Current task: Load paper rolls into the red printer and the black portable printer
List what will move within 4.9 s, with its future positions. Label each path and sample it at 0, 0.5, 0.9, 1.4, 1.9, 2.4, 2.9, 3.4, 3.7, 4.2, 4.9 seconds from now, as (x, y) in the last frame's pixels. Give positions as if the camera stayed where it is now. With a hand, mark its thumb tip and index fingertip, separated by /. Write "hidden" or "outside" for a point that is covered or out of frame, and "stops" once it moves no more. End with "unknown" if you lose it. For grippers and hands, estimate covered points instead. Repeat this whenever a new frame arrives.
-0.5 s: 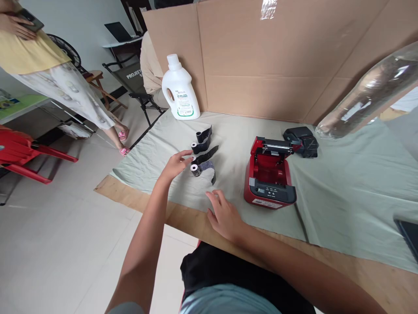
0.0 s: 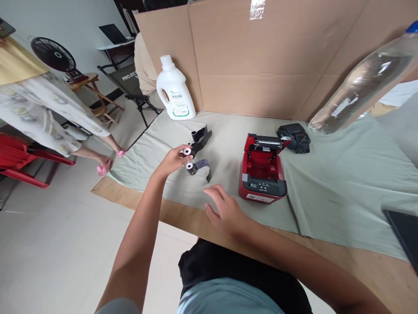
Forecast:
red printer with black lid: (263, 171) (263, 171) (263, 171) (263, 171) (263, 171) (269, 171) (266, 173) (264, 174) (264, 172) (265, 172) (269, 165)
black paper roll with white core: (189, 152) (238, 168) (261, 179) (267, 172) (265, 172) (266, 175) hidden hidden hidden hidden (265, 178)
left hand: (195, 156)/(194, 149) (233, 171)/(240, 154) (262, 180)/(268, 168) (262, 168)/(271, 167) (273, 186)/(268, 186) (263, 193)/(268, 189) (256, 193)/(268, 192) (251, 172)/(245, 162) (251, 173)/(247, 158) (246, 171)/(246, 160) (271, 190)/(269, 168)
right hand: (210, 205)/(202, 192) (261, 181)/(256, 178) (270, 204)/(277, 193) (270, 206)/(277, 192) (305, 182)/(303, 179) (291, 151)/(287, 147) (281, 176)/(284, 164) (281, 177)/(286, 163) (280, 178)/(285, 161) (286, 179)/(283, 169) (286, 144)/(284, 139)

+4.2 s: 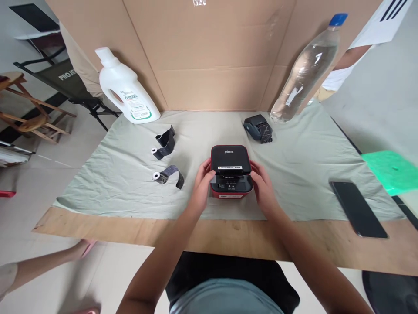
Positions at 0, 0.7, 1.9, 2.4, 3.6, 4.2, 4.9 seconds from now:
left hand: (213, 171)/(213, 159) (237, 187)/(234, 165) (216, 170)/(213, 154) (217, 172)/(213, 155) (217, 173)/(212, 154) (216, 172)/(215, 155) (214, 172)/(212, 159)
right hand: (251, 172)/(249, 162) (245, 139)/(244, 133) (245, 171)/(247, 154) (245, 171)/(246, 154) (243, 170)/(246, 153) (244, 170)/(246, 153) (238, 188)/(246, 162)

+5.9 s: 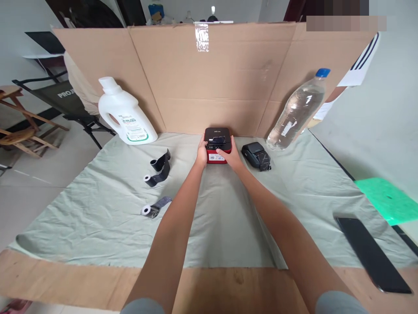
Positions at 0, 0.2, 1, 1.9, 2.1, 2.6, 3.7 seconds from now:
black portable printer: (256, 156) (256, 156) (238, 205) (241, 221) (241, 220) (242, 221) (241, 217)
left hand: (207, 141)/(209, 131) (205, 141)/(203, 133) (227, 204)/(229, 191) (225, 213)/(225, 218) (223, 213)/(224, 221) (224, 213)/(224, 220) (228, 212)/(231, 200)
right hand: (215, 148)/(231, 133) (223, 148)/(240, 131) (231, 214)/(254, 189) (252, 210)/(247, 195) (250, 211)/(248, 195) (252, 210)/(249, 195) (245, 207)/(243, 203)

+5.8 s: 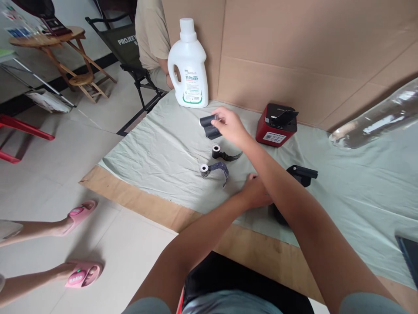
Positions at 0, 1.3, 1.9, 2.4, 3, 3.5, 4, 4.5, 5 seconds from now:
black portable printer: (297, 181) (297, 181) (297, 181) (297, 181) (297, 181) (308, 205) (308, 210) stops
black paper roll with white core: (208, 121) (303, 190) (295, 195) (295, 196) (298, 197) (300, 201) (298, 201) hidden hidden
left hand: (280, 193)/(280, 190) (297, 236)/(315, 235) (297, 230)/(308, 233) (297, 229)/(310, 233) (294, 230)/(303, 233) (302, 237)/(307, 237) (297, 236)/(304, 238) (290, 237)/(305, 242) (291, 243)/(300, 242)
right hand: (213, 123)/(210, 119) (310, 194)/(305, 188) (302, 194)/(298, 190) (297, 197)/(294, 192) (317, 179)/(317, 174) (316, 182)/(312, 175) (317, 197)/(315, 192) (318, 204)/(314, 203) (312, 209)/(305, 206)

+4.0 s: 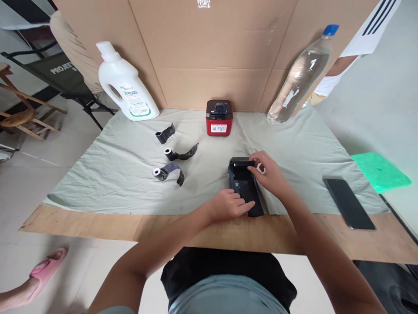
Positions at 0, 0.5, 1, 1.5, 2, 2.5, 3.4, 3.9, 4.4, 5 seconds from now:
black portable printer: (242, 179) (241, 180) (241, 181) (241, 180) (241, 180) (242, 180) (239, 178) (256, 128) stops
left hand: (246, 205)/(251, 204) (241, 207)/(252, 207) (244, 212)/(250, 208) (244, 211)/(249, 208) (233, 178)/(230, 166) (240, 176)/(233, 164) (233, 173)/(230, 164) (233, 179)/(231, 167) (232, 181)/(232, 168) (211, 117)/(214, 120)
right hand: (251, 167)/(249, 163) (252, 172)/(249, 172) (250, 177)/(246, 177) (246, 175)/(243, 164) (245, 176)/(242, 163) (249, 176)/(244, 160) (232, 188)/(245, 161) (250, 138)/(262, 117) (245, 128)/(259, 113) (219, 127)/(227, 110)

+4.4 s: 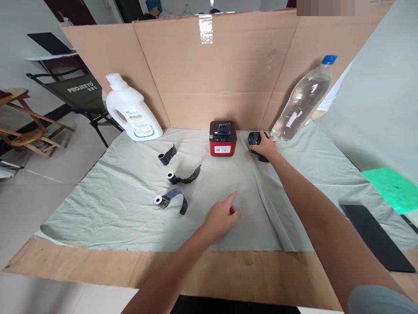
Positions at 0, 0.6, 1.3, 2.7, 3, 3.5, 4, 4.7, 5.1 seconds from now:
red printer with black lid: (223, 139) (223, 138) (236, 199) (238, 199) (236, 200) (236, 205) (233, 212) (228, 193) (226, 196)
black paper roll with white core: hidden hidden hidden (235, 200) (233, 202) (229, 192) (165, 172) stops
black paper roll with white core: (173, 178) (173, 178) (173, 178) (173, 178) (173, 178) (173, 178) (173, 178) (173, 178) (166, 171)
left hand: (240, 210)/(238, 194) (214, 139)/(217, 141) (219, 217)/(218, 201) (218, 229)/(225, 219) (218, 229)/(225, 219) (217, 230)/(225, 217) stops
right hand: (249, 148)/(262, 132) (222, 149)/(230, 132) (238, 225)/(249, 192) (263, 188)/(256, 169) (239, 196)/(233, 199) (232, 197)/(230, 195) (163, 172)/(170, 161) (160, 172)/(168, 163) (167, 175)/(167, 170)

